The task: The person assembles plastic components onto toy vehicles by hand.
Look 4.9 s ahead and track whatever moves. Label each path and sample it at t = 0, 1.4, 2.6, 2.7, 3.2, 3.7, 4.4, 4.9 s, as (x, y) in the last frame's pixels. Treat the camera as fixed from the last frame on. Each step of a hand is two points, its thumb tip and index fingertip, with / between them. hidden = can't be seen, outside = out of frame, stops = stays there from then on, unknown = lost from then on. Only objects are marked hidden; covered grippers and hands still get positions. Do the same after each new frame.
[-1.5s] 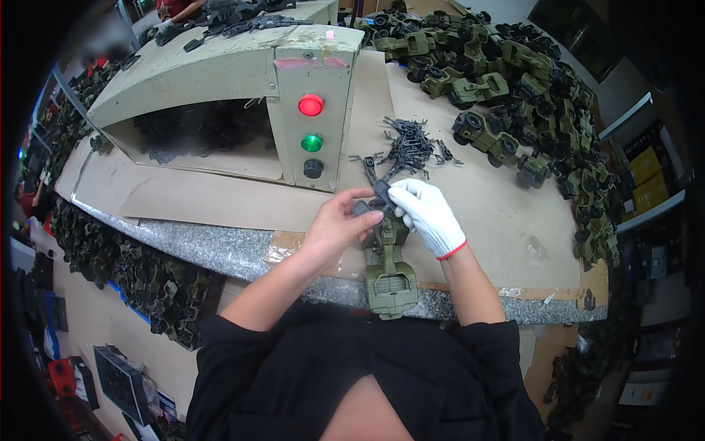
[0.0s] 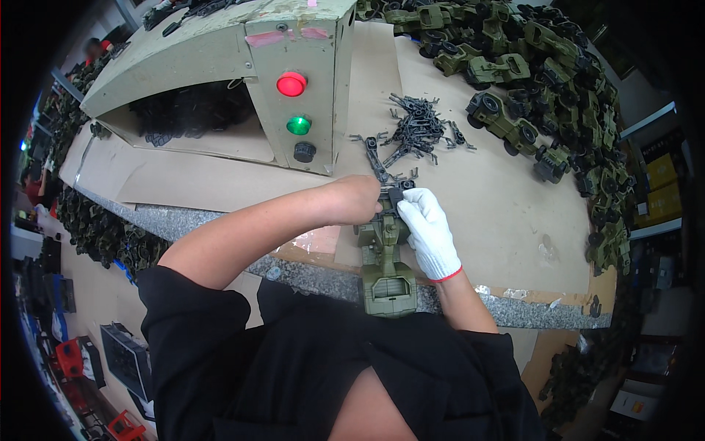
green toy quad bike: (387, 262) (382, 243) (396, 256) (402, 262) (418, 233) (194, 317) (224, 306) (262, 293)
green toy quad bike: (502, 123) (502, 123) (502, 123) (502, 123) hidden hidden (524, 173) (450, 247)
black plastic rack piece: (389, 200) (417, 243) hidden hidden (364, 236) hidden hidden hidden
gray toy handlebar: (380, 171) (418, 169) hidden hidden (316, 225) (184, 327) hidden hidden
left hand: (381, 214)/(366, 207) (339, 270)/(363, 218) (353, 274)/(358, 236) (361, 277)/(364, 243) (321, 268)/(311, 248) (184, 311)/(196, 320) (147, 213)/(142, 207) (230, 129)/(231, 122)
right hand: (403, 206)/(403, 201) (442, 172)/(437, 171) (365, 234)/(362, 197) (369, 239)/(365, 200) (448, 138)/(445, 122) (523, 137)/(532, 129) (524, 167)/(535, 134) (460, 242)/(461, 216)

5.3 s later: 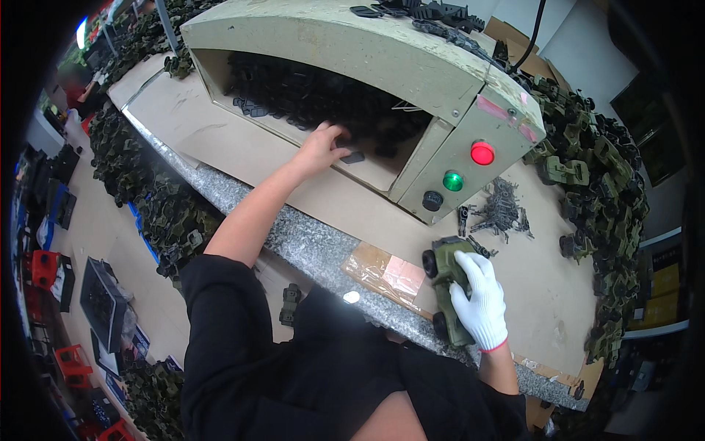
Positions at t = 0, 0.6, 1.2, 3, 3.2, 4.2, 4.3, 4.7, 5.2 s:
green toy quad bike: (454, 290) (443, 294) (431, 308) (454, 294) (444, 292) (467, 306) (466, 305) (474, 294) (433, 285)
black plastic rack piece: (350, 154) (378, 206) (434, 252) (492, 294) (487, 293) hidden hidden hidden (457, 286)
gray toy handlebar: (480, 248) (480, 248) (480, 248) (507, 253) (486, 285) hidden hidden hidden hidden
left hand: (352, 155)/(353, 137) (367, 206)/(372, 203) (425, 259)/(422, 239) (428, 324)/(476, 274) (412, 318)/(446, 273) (440, 324)/(466, 283) (441, 324)/(467, 283) (450, 318)/(464, 282) (402, 318)/(402, 291)
right hand: (463, 288)/(464, 256) (448, 286)/(467, 257) (456, 263)/(461, 248) (502, 258)/(507, 252) (509, 286)/(501, 286) (469, 281)/(466, 248) (471, 281)/(467, 249) (481, 270)/(477, 246) (513, 234)/(510, 211)

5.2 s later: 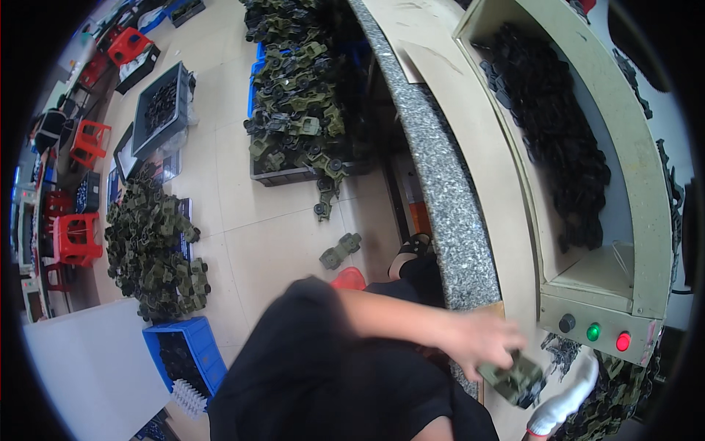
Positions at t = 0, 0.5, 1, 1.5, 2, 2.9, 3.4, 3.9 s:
green toy quad bike: (510, 373) (284, 138) hidden hidden hidden hidden hidden hidden
green toy quad bike: (574, 410) (574, 410) (574, 410) (574, 410) (567, 406) (506, 400) (496, 404) (496, 404)
black plastic rack piece: hidden hidden hidden hidden (538, 198) (542, 362) (533, 366) (527, 367)
left hand: (471, 379)/(493, 362) (305, 141)/(296, 152) (424, 110)/(425, 100) (545, 211)/(554, 195) (544, 200)/(542, 196) (545, 356)/(548, 350) (528, 371)/(538, 356) (521, 366)/(525, 352)
right hand: (577, 385)/(585, 365) (518, 363)/(527, 358) (503, 373)/(517, 365) (537, 412)/(540, 410) (556, 421)/(573, 409) (504, 399)/(500, 391) (530, 389)/(537, 380) (535, 386)/(539, 373)

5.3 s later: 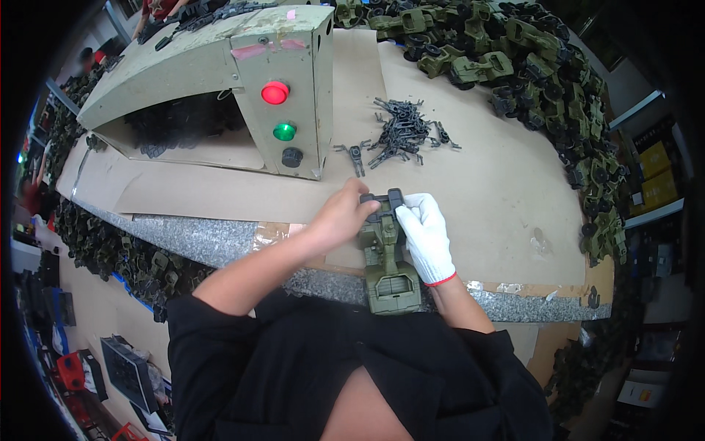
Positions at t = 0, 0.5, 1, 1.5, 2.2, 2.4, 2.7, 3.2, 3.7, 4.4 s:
green toy quad bike: (388, 262) (386, 237) (377, 234) (381, 233) (380, 236) (378, 239) (380, 236) (370, 244) (362, 240) (358, 245)
black plastic rack piece: (382, 203) (429, 228) (432, 227) (435, 227) (434, 231) (433, 235) (435, 231) hidden hidden hidden
gray toy handlebar: (444, 136) (444, 135) (475, 165) (460, 232) (423, 226) (420, 231) (422, 228) hidden hidden hidden
left hand: (381, 216)/(366, 200) (396, 245)/(429, 199) (343, 273)/(341, 216) (348, 266)/(350, 217) (349, 267)/(352, 220) (349, 268)/(351, 221) (346, 267)/(350, 219) (371, 273)/(364, 224) (374, 260)/(365, 215) (374, 265)/(366, 220)
right hand: (401, 209)/(402, 206) (455, 130)/(446, 118) (481, 175)/(484, 169) (469, 212)/(464, 198) (449, 215)/(455, 221) (443, 222)/(450, 228) (438, 196)/(454, 185) (402, 217)/(387, 189) (404, 201)/(389, 178) (388, 208)/(370, 181)

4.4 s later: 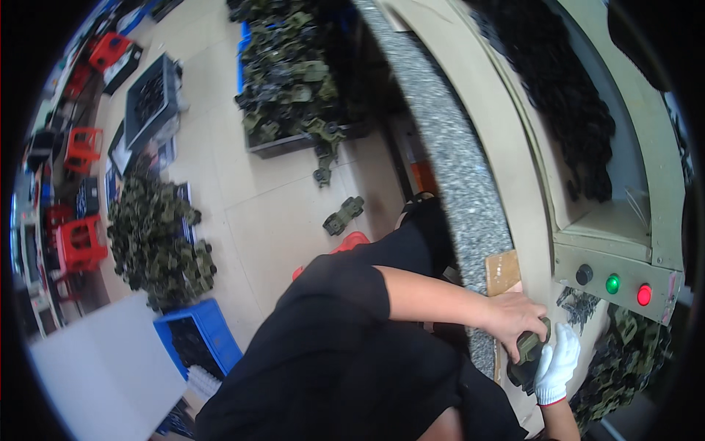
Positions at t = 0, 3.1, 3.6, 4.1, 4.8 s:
green toy quad bike: (344, 215) (354, 236) (295, 106) (310, 86) hidden
left hand: (509, 362)/(540, 340) (357, 248)/(343, 230) (309, 104)/(310, 110) (301, 91)/(301, 94) (536, 136)/(550, 127)

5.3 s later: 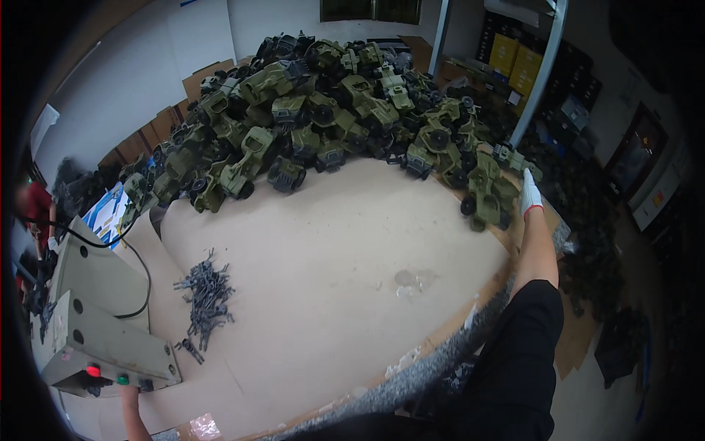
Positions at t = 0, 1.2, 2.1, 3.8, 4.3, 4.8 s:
green toy quad bike: (487, 193) (264, 352) (248, 407) (270, 419) stops
black plastic rack piece: hidden hidden (189, 411) (227, 382) (234, 378) (234, 381)
left hand: (132, 372)/(131, 365) (136, 358)/(126, 348) (195, 422)/(185, 404) (228, 390)/(222, 374) (232, 386)/(230, 383) (231, 391)/(226, 376)
right hand: (528, 171)/(525, 180) (297, 312)/(302, 273) (279, 400)/(270, 370) (233, 376)/(237, 366) (241, 376)/(239, 371) (244, 381)/(246, 375)

